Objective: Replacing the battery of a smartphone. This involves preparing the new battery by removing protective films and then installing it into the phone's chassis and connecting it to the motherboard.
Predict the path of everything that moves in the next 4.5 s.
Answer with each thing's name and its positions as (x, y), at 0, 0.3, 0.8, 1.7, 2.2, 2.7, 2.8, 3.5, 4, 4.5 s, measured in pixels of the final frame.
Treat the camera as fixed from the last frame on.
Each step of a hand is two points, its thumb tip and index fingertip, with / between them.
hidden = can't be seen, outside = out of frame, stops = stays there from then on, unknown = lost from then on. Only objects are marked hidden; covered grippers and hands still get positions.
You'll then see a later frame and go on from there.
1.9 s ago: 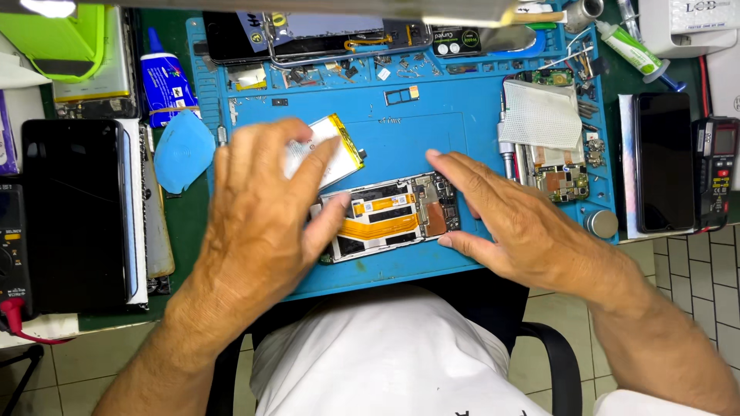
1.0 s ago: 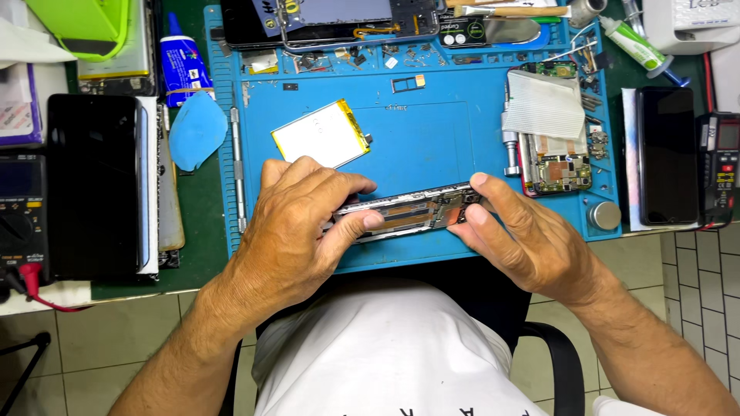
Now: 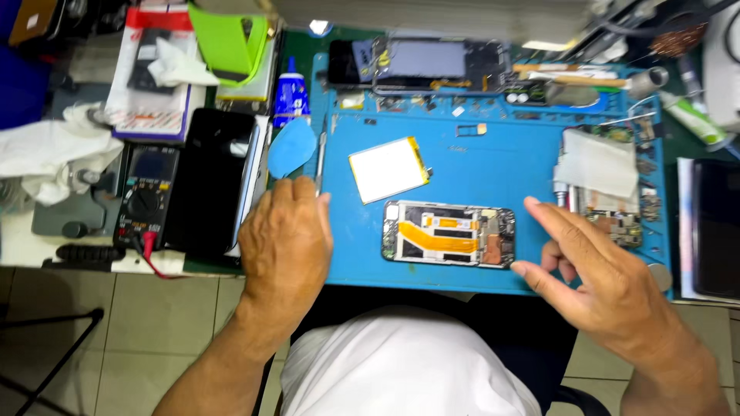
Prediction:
metal tweezers: hidden hidden hidden (508, 201) (394, 215) (384, 203) (384, 203) (391, 200) stops
left hand: (325, 197)/(311, 201) (354, 136)/(330, 143) (641, 18)/outside (501, 166)/(512, 176) (420, 236)/(427, 228) (402, 221)/(408, 216) (402, 221)/(409, 216) (409, 218)/(412, 224) stops
right hand: (522, 269)/(531, 206) (543, 253)/(547, 206) (699, 110)/(701, 91) (518, 245)/(509, 242) (449, 257)/(448, 237) (466, 257)/(467, 237) (465, 257)/(467, 237) (460, 261)/(464, 233) (458, 263)/(457, 236) (433, 256)/(434, 252)

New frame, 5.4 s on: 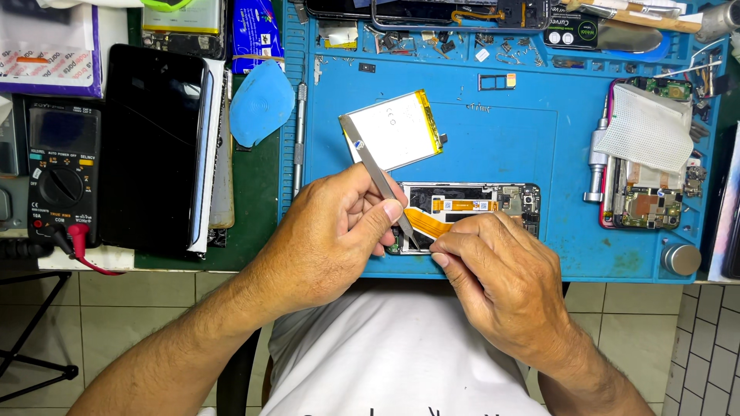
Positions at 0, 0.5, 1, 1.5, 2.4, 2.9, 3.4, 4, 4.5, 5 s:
metal tweezers: (379, 180) (382, 176) (374, 176) (375, 175) (377, 172) (377, 171) (379, 171) (378, 173) (366, 171) (408, 259)
left hand: (399, 204)/(405, 204) (396, 200)/(404, 203) (391, 200)/(400, 200) (391, 197)/(398, 202) (391, 194)/(399, 200) (391, 194)/(398, 199) (391, 194)/(397, 201) (389, 196)/(396, 204) (381, 193)/(388, 197) (353, 274)/(382, 260)
right hand: (439, 247)/(440, 247) (440, 245)/(438, 249) (429, 248)/(431, 252) (425, 247)/(427, 249) (422, 246)/(424, 248) (420, 246)/(423, 248) (421, 246)/(423, 248) (419, 248)/(421, 248) (418, 246)/(420, 247) (425, 253)/(421, 246)

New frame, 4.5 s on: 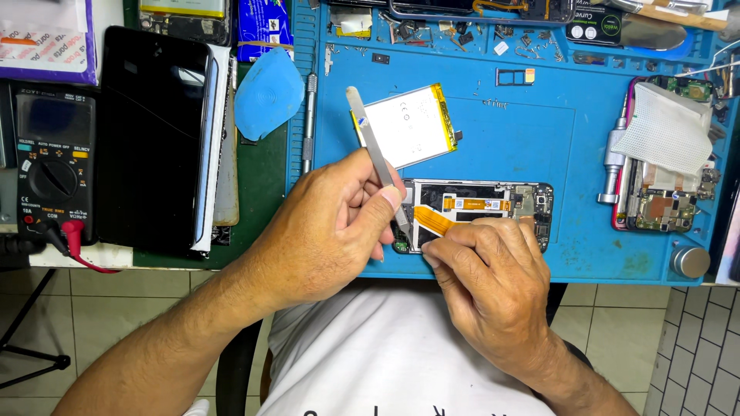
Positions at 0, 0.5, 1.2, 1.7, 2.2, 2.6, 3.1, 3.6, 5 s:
opened smartphone chassis with orange flex cables: (473, 214) (475, 216) (480, 220) (485, 221) (486, 218) (491, 217) (488, 217) stops
metal tweezers: (380, 166) (423, 260) (422, 316) (434, 320) (446, 314) (450, 312) (441, 312) (436, 310) (434, 326)
left hand: (396, 190)/(402, 194) (365, 274)/(397, 260) (415, 275)/(424, 254) (435, 285)/(437, 253) (445, 286)/(451, 247) (450, 291)/(448, 245) (441, 287)/(445, 245) (435, 281)/(444, 247) (436, 292)/(444, 257)
right hand: (432, 246)/(434, 247) (439, 253)/(435, 246) (487, 251)/(485, 223) (526, 245)/(538, 212) (490, 263)/(525, 203) (474, 253)/(480, 246) (473, 250)/(474, 241) (468, 253)/(474, 245) (467, 258)/(469, 249)

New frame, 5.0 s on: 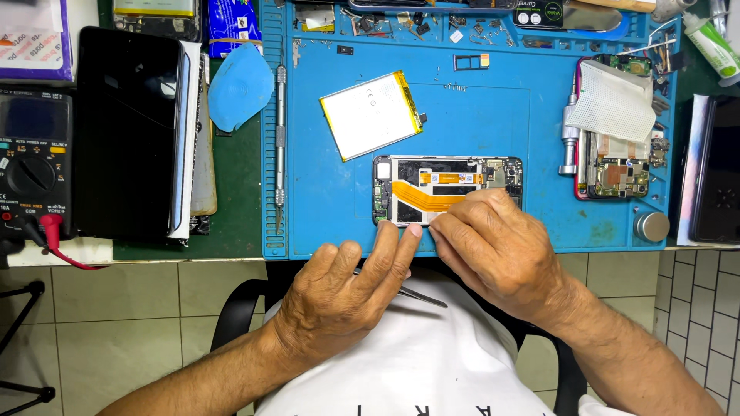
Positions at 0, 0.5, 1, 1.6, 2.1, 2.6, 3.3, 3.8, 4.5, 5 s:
metal tweezers: (408, 294) (421, 286) (405, 294) (415, 293) (427, 296) (429, 296) (442, 299) (615, 291) (564, 295) (513, 305)
left hand: (408, 261)/(413, 227) (399, 249)/(418, 228) (407, 271)/(403, 228) (420, 270)/(419, 226) (427, 265)/(427, 227) (427, 265)/(427, 226) (410, 262)/(425, 221) (430, 256)/(429, 223) (427, 244)/(426, 227) (426, 242)/(425, 226)
right hand: (435, 228)/(436, 220) (441, 220)/(441, 218) (454, 246)/(433, 224) (464, 250)/(442, 225) (487, 255)/(456, 239) (481, 228)/(466, 224) (456, 325)/(449, 274) (663, 306)/(656, 292) (521, 281)/(537, 264) (480, 281)/(489, 270)

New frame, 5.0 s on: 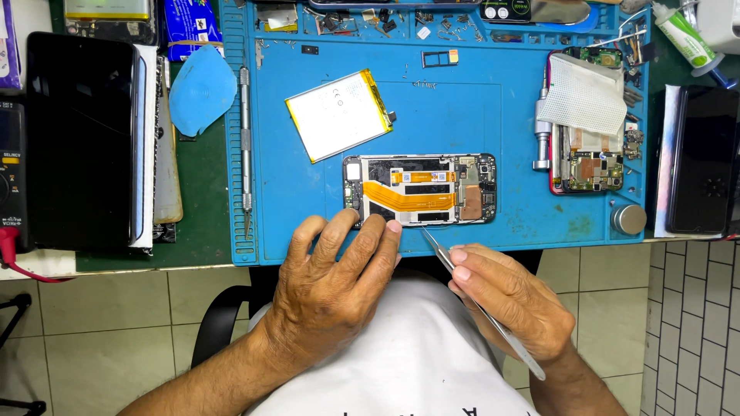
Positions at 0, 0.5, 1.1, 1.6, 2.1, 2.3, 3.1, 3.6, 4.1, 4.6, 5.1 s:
metal tweezers: (484, 306) (488, 304) (490, 302) (491, 299) (500, 295) (500, 296) (476, 298) stops
left hand: (395, 244)/(393, 229) (383, 253)/(394, 229) (380, 251)/(402, 226) (388, 255)/(409, 224) (404, 254)/(412, 223) (403, 252)/(415, 227) (392, 248)/(412, 227) (389, 246)/(414, 229) (375, 253)/(391, 229) (376, 259)/(395, 234) (379, 255)/(395, 235)
right hand: (454, 282)/(459, 271) (456, 279)/(461, 269) (455, 278)/(460, 267) (458, 277)/(463, 264) (465, 275)/(469, 261) (465, 277)/(473, 262) (457, 289)/(459, 275) stops

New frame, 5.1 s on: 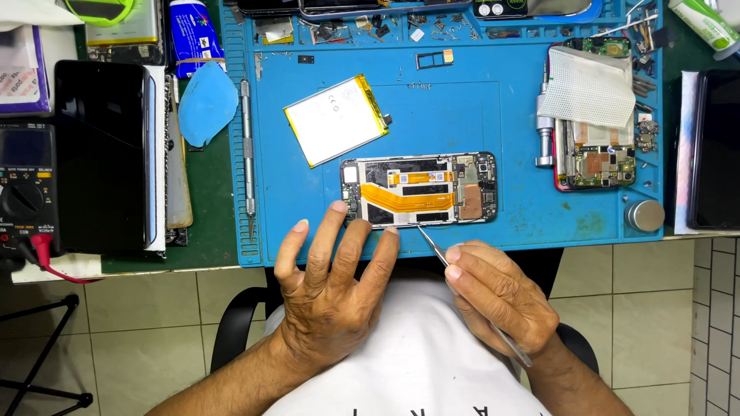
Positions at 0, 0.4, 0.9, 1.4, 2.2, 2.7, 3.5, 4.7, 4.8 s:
metal tweezers: (474, 296) (474, 297) (474, 297) (474, 297) (497, 302) (503, 299) stops
left hand: (373, 254)/(390, 235) (347, 262)/(368, 235) (344, 262)/(367, 234) (364, 264)/(382, 238) (399, 252)/(419, 228) (420, 256)/(427, 226) (416, 245)/(432, 226) (418, 251)/(432, 232) (421, 253)/(432, 232)
right hand: (451, 284)/(452, 272) (452, 284)/(453, 274) (452, 284)/(453, 274) (451, 285)/(453, 273) (474, 292)/(476, 275) (475, 288)/(483, 273) (474, 284)/(480, 269) stops

